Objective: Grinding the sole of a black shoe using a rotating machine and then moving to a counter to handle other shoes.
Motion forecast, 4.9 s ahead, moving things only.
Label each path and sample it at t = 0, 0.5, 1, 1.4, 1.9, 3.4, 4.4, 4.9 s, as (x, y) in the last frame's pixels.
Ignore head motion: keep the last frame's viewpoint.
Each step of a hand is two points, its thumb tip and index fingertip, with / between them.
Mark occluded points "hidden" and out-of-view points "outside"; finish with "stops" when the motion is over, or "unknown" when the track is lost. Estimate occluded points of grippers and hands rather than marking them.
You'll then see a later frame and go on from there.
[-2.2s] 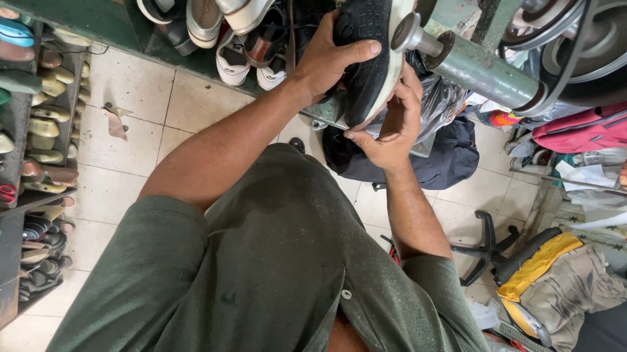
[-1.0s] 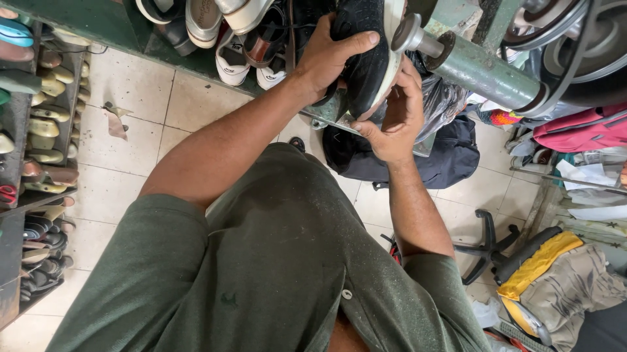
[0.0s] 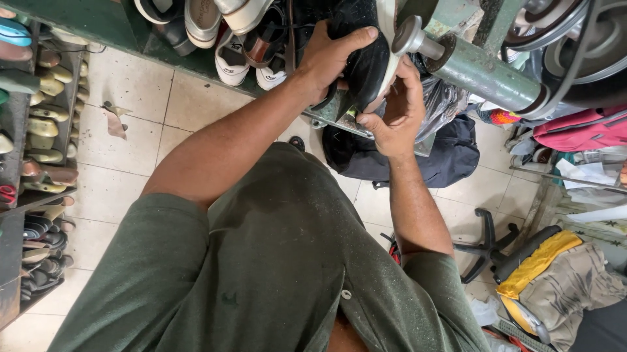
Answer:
black sneaker with white sole: (366, 47) (370, 53) (365, 49) (365, 49) (361, 50) (360, 53) (360, 60) (371, 59)
left hand: (372, 33)/(352, 26) (373, 40)/(349, 19) (371, 33)/(347, 26) (370, 33)/(350, 28) (367, 29)/(340, 31) (364, 23)/(335, 43) (355, 80)/(337, 20) (363, 77)/(351, 13)
right hand: (363, 118)/(398, 64) (360, 130)/(398, 71) (369, 115)/(398, 61) (369, 117)/(400, 62) (376, 105)/(399, 56) (379, 90)/(394, 44) (351, 141)/(385, 89) (352, 139)/(396, 88)

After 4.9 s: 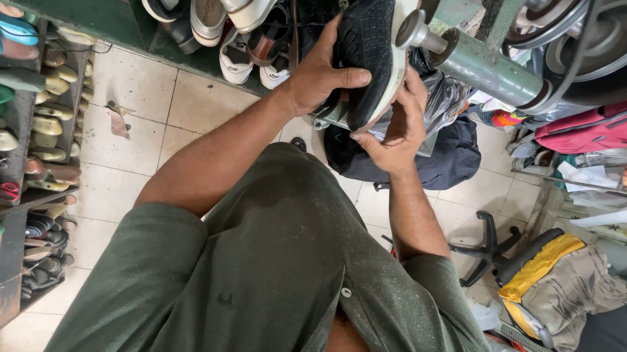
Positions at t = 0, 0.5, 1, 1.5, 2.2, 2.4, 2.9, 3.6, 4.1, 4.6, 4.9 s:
black sneaker with white sole: (375, 57) (376, 53) (373, 50) (366, 49) (363, 54) (362, 53) (361, 54) (368, 54) (378, 57) (378, 54) (376, 51)
left hand: (367, 74)/(356, 12) (369, 67)/(360, 13) (370, 63)/(357, 13) (371, 50)/(347, 21) (372, 39)/(346, 33) (372, 37)/(347, 34) (372, 35)/(342, 36) (365, 76)/(347, 25) (365, 80)/(359, 22) (368, 71)/(362, 17) (369, 67)/(360, 14)
right hand: (356, 135)/(400, 84) (359, 128)/(400, 75) (364, 123)/(402, 67) (374, 107)/(400, 53) (381, 88)/(394, 47) (384, 86)/(392, 47) (387, 80)/(399, 39) (362, 132)/(396, 81) (359, 139)/(400, 91) (362, 132)/(400, 83) (362, 127)/(398, 76)

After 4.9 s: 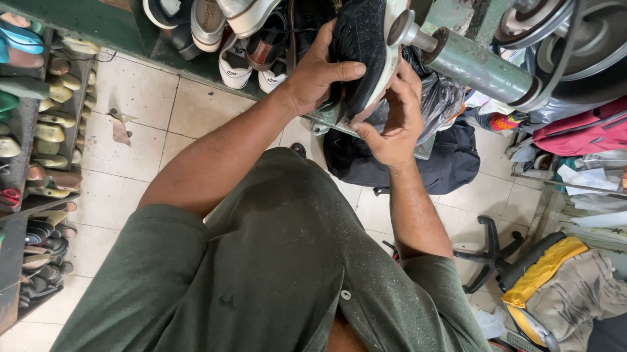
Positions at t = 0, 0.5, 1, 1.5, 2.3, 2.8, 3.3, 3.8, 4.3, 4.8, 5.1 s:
black sneaker with white sole: (368, 53) (366, 53) (362, 54) (359, 58) (289, 64) (270, 111) (282, 136) (269, 137) (323, 146) (340, 199) (329, 189)
left hand: (362, 68)/(353, 19) (363, 65)/(351, 21) (365, 63)/(351, 22) (366, 50)/(345, 33) (341, 61)/(292, 44) (306, 155)/(300, 134) (302, 209)/(298, 178) (300, 231)/(301, 208) (333, 250)/(334, 207) (331, 270)/(338, 249) (315, 249)/(312, 223)
right hand: (356, 126)/(389, 76) (357, 122)/(390, 68) (362, 119)/(394, 65) (371, 101)/(393, 53) (321, 129)/(349, 96) (297, 178)/(315, 171) (313, 217)/(325, 213) (259, 283)/(302, 252) (260, 294)/(276, 275) (288, 310)/(324, 312) (267, 275)/(320, 265)

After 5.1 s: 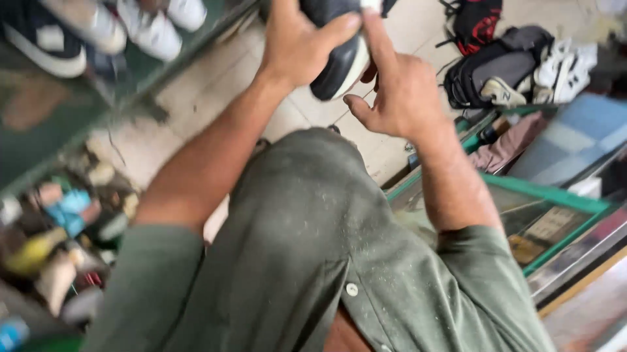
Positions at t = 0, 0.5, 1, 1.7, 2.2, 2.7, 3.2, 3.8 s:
black sneaker with white sole: (338, 41) (331, 31) (323, 138) (421, 106) (424, 75) stops
left hand: (353, 14)/(325, 1) (307, 32)/outside (339, 112)/(370, 84) (298, 108)/(289, 88) (303, 99)/(292, 82) (253, 81)/(252, 66) outside/(69, 3) (162, 70)/(157, 53)
right hand: (348, 97)/(372, 17) (324, 135)/(323, 112) (384, 124)/(384, 96) (448, 93)/(460, 91) (375, 108)/(377, 103) (403, 134)/(403, 131) (371, 118)/(364, 121) (349, 142)/(348, 135)

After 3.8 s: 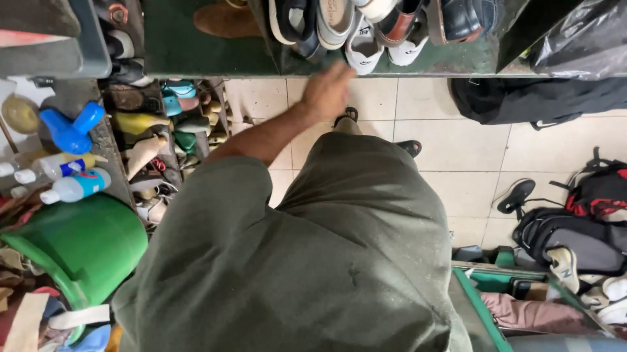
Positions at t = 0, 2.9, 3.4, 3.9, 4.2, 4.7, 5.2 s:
black sneaker with white and pink sole: hidden hidden hidden (574, 267) (583, 318) outside outside

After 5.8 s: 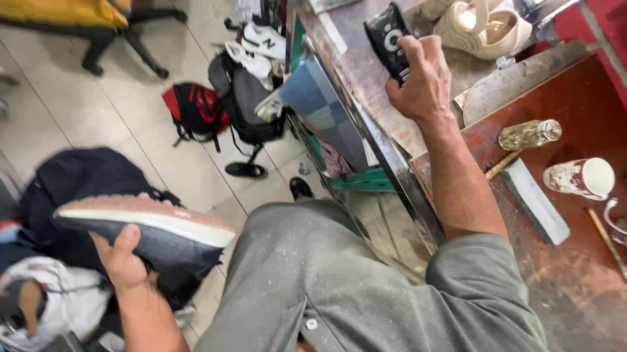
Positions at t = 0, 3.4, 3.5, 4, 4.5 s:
black sneaker with white and pink sole: (147, 235) (151, 233) (152, 231) (125, 273) (124, 290)
long black pouch: (390, 42) (420, 85) stops
light blue banknote: hidden outside outside (165, 94) (340, 113)
left hand: (135, 228)/(101, 197) (147, 232)/(99, 228) (146, 233)/(89, 226) (108, 276)/(73, 263) (107, 291)/(92, 274)
right hand: (400, 78)/(404, 41) outside outside (198, 103)/(161, 87) (341, 124)/(352, 103)

